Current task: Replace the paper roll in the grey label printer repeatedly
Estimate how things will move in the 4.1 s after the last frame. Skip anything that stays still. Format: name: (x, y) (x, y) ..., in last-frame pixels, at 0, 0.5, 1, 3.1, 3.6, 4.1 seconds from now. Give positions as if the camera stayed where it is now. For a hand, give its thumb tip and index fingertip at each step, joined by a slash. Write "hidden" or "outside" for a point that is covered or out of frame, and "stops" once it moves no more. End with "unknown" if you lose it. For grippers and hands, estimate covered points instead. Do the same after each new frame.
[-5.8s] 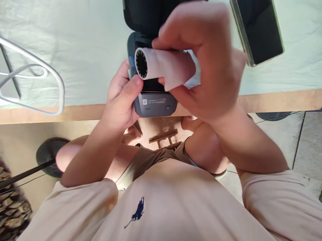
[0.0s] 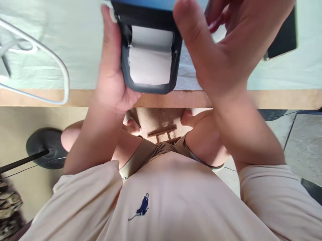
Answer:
grey label printer: hidden (153, 32) (151, 25) (136, 23) (144, 33) (139, 39)
paper roll with wide black core: hidden (160, 33) hidden (198, 56) stops
white paper roll with narrow core: hidden hidden hidden (136, 29) (146, 39) (141, 78)
right hand: (171, 1)/outside (169, 11)/outside unknown

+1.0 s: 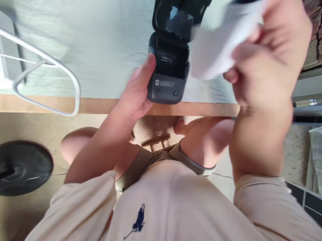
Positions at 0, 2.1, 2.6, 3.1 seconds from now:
grey label printer: (169, 64) (163, 63) (164, 67) (163, 71)
white paper roll with narrow core: hidden (162, 66) (164, 70) (159, 94)
left hand: (150, 50)/(170, 54) (152, 55)/(166, 55) (166, 88)/(161, 64) (142, 59)/(167, 69)

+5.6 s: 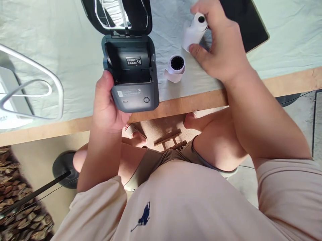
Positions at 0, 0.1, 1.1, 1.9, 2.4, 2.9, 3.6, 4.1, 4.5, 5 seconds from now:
grey label printer: (130, 64) (130, 64) (130, 75) (127, 71) (130, 76) (124, 80) (128, 71) (134, 71) (135, 78) (123, 69)
paper roll with wide black core: (175, 69) (175, 69) hidden (128, 75) (139, 96) (135, 106) (135, 84) (139, 81) (158, 70) (183, 55)
left hand: (105, 64)/(128, 58) (105, 63)/(129, 58) (113, 71)/(128, 65) (103, 70)/(123, 72) (137, 98)/(125, 74) (89, 65)/(125, 58) (98, 67)/(125, 59) (105, 69)/(135, 67) (106, 70)/(131, 72) (92, 58)/(124, 55)
right hand: (197, 46)/(197, 4) (202, 47)/outside unknown

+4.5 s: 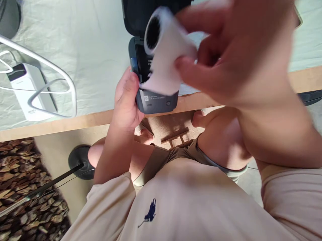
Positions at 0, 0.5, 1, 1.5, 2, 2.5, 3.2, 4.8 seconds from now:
grey label printer: (152, 70) (141, 61) (140, 58) (139, 62) (142, 63) (144, 62) (146, 66) (150, 68)
paper roll with wide black core: (175, 61) (204, 44) (183, 61) stops
white paper roll with narrow core: (219, 21) (218, 22) (217, 22) outside (148, 34) (146, 64) (149, 77) (152, 76)
left hand: (126, 62)/(149, 63) (113, 50)/(143, 46) (111, 54)/(139, 51) (107, 58)/(136, 52) (119, 61)/(139, 60) (122, 59)/(141, 67) (155, 96)/(126, 47) (125, 62)/(148, 66)

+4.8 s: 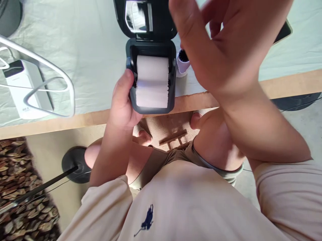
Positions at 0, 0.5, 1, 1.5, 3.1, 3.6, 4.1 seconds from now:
grey label printer: (151, 67) (153, 62) (151, 61) (146, 61) (140, 65) (145, 71) (141, 73)
paper roll with wide black core: (183, 62) (183, 62) (183, 62) (181, 57) (137, 73) (151, 93) (147, 98)
white paper roll with narrow core: (152, 74) (158, 69) (226, 14) (218, 25) stops
left hand: (126, 60)/(148, 64) (134, 63)/(149, 63) (130, 57)/(149, 53) (124, 57)/(145, 51) (135, 72)/(140, 65) (146, 86)/(137, 56) (107, 60)/(141, 56)
right hand: (165, 8)/(156, 29) (161, 59)/(163, 47) (211, 46)/(216, 4) (178, 72)/(169, 48) (144, 83)/(146, 80) (154, 50)/(149, 15) unknown

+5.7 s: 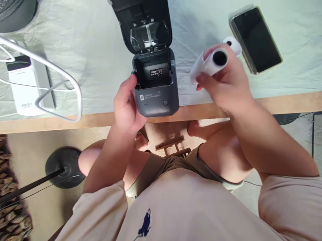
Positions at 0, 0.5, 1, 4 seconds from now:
grey label printer: (154, 74) (159, 74) (162, 73) (163, 78)
paper roll with wide black core: (210, 65) (194, 75) (194, 75) hidden
white paper roll with narrow core: (232, 47) (232, 47) (262, 16) (164, 84)
left hand: (133, 73)/(150, 72) (141, 75)/(155, 73) (147, 75)/(155, 74) (139, 79)/(156, 81)
right hand: (198, 78)/(200, 65) (222, 59)/(238, 30) (238, 48)/outside unknown

